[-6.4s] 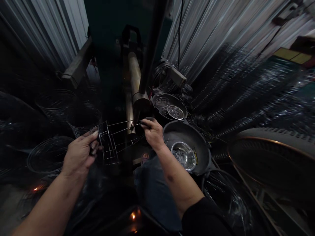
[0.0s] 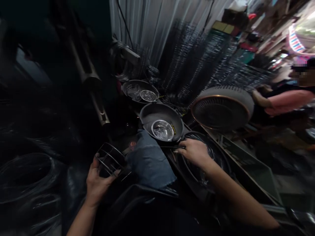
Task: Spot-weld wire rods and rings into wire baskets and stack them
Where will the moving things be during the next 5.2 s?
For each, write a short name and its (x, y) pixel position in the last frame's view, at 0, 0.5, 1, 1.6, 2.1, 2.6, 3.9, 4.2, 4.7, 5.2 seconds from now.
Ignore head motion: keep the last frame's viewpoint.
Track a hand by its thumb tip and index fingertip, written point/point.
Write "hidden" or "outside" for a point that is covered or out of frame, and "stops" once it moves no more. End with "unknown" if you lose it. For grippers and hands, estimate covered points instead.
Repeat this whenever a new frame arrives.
wire ring basket frame: (111, 161) (100, 142) (96, 134) (94, 131) (95, 128) (96, 127) (92, 127) (91, 126) (92, 124) (96, 125)
bent wire rods: (166, 148) (125, 118) (117, 115) (114, 114) (114, 111) (115, 109) (114, 111) (112, 111) (113, 109) (114, 108)
left hand: (118, 168)/(101, 153) (104, 151)/(83, 134) (102, 144)/(82, 125) (99, 142)/(79, 123) (100, 138)/(82, 119) (100, 138)/(83, 119) (97, 138)/(76, 119) (96, 136)/(76, 118) unknown
right hand: (178, 148)/(181, 148) (132, 113)/(136, 113) (123, 110)/(127, 110) (120, 109)/(124, 109) (120, 106)/(124, 106) (119, 105)/(123, 105) (119, 109)/(123, 110) (117, 108)/(121, 109) (117, 106)/(121, 106) (118, 106)/(121, 106)

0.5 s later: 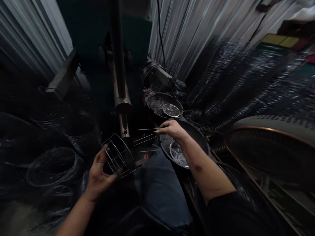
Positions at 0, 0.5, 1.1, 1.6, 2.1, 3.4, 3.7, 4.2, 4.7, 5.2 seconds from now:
wire ring basket frame: (118, 156) (117, 147) (115, 143) (116, 141) (117, 140) (114, 139) (114, 138) (115, 136) (118, 138) (118, 138)
bent wire rods: (146, 136) (139, 131) (137, 129) (137, 126) (138, 124) (138, 127) (136, 126) (137, 124) stops
left hand: (120, 166)/(105, 145) (119, 157)/(107, 137) (118, 155)/(105, 135) (119, 151)/(108, 130) (119, 151)/(108, 129) (116, 150)/(103, 129) (116, 148)/(103, 128) unknown
right hand: (155, 132)/(158, 131) (146, 128)/(150, 127) (143, 125)/(147, 125) (143, 122)/(147, 122) (143, 121)/(147, 121) (143, 126)/(146, 127) (141, 125)/(144, 125) (141, 122)/(144, 122) stops

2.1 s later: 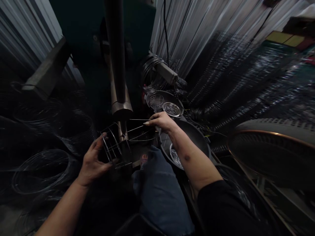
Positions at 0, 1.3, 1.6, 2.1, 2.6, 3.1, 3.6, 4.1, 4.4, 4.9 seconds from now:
wire ring basket frame: (115, 146) (111, 145) (110, 144) (112, 141) (115, 143) (116, 143) (113, 146) (112, 192) (115, 198) (115, 180)
bent wire rods: (138, 127) (138, 131) (136, 130) (136, 127) (138, 126) (138, 126) (137, 131) (138, 164) stops
left hand: (117, 157)/(104, 133) (114, 156)/(98, 133) (113, 155)/(98, 131) unknown
right hand: (144, 124)/(148, 123) (144, 131)/(147, 130) (142, 129)/(145, 129) (142, 125)/(145, 124) (142, 125)/(145, 124) (142, 124)/(146, 124) (144, 128)/(147, 125) (122, 220)/(123, 210) (119, 205)/(125, 198) (135, 154)/(137, 151)

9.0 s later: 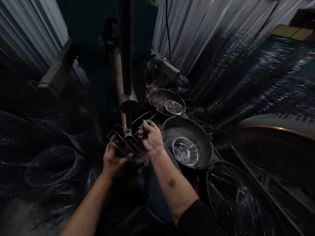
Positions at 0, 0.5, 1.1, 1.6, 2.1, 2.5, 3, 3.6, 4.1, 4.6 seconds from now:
wire ring basket frame: (125, 143) (122, 141) (123, 138) (123, 139) (120, 179) (130, 184) (117, 175) (128, 221) (134, 214) (139, 202)
bent wire rods: (143, 122) (141, 120) (140, 118) (140, 118) (132, 145) (136, 151) (130, 150) (126, 150) (127, 137) (127, 130)
left hand: (131, 153)/(115, 135) (129, 151)/(115, 135) (129, 148)/(115, 132) (129, 151)/(114, 133) (94, 164)/(89, 150) (133, 165)/(131, 158) (122, 161)/(122, 154) (119, 159)/(122, 151) (120, 142)/(123, 140) (119, 136)/(123, 135)
right hand: (142, 120)/(146, 124) (135, 119)/(140, 123) (134, 116)/(139, 119) (135, 118)/(140, 121) (111, 181)/(109, 178) (116, 202)/(110, 192) (143, 167)/(141, 157) (134, 150)/(130, 145) (137, 137)/(135, 136) (136, 130)/(135, 130)

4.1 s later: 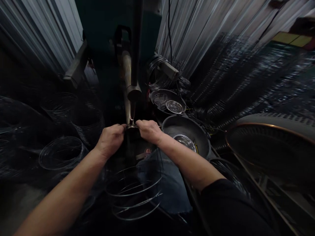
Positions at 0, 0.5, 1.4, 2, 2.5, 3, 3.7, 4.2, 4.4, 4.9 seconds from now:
wire ring basket frame: (134, 189) (139, 179) (138, 178) (137, 178) (136, 177) (135, 179) (134, 176) (134, 176) (134, 174) (130, 177)
bent wire rods: (131, 127) (131, 120) (131, 119) (132, 121) (131, 121) (131, 119) (132, 120) (130, 120) (130, 120) (129, 131)
left hand: (125, 129)/(127, 129) (124, 124)/(127, 125) (125, 124)/(127, 125) (123, 126)/(122, 123) (121, 127)/(120, 124) (121, 125)/(120, 122) (119, 127)/(116, 124) (119, 127)/(117, 124) (118, 127)/(116, 125) (107, 145)/(111, 145)
right hand: (139, 127)/(138, 127) (139, 121)/(137, 121) (140, 121)/(138, 121) (142, 122)/(142, 122) (143, 121)/(146, 122) (144, 120)/(147, 120) (142, 120)/(145, 121) (141, 121)/(145, 121) (141, 121)/(144, 121) (145, 135)/(148, 134)

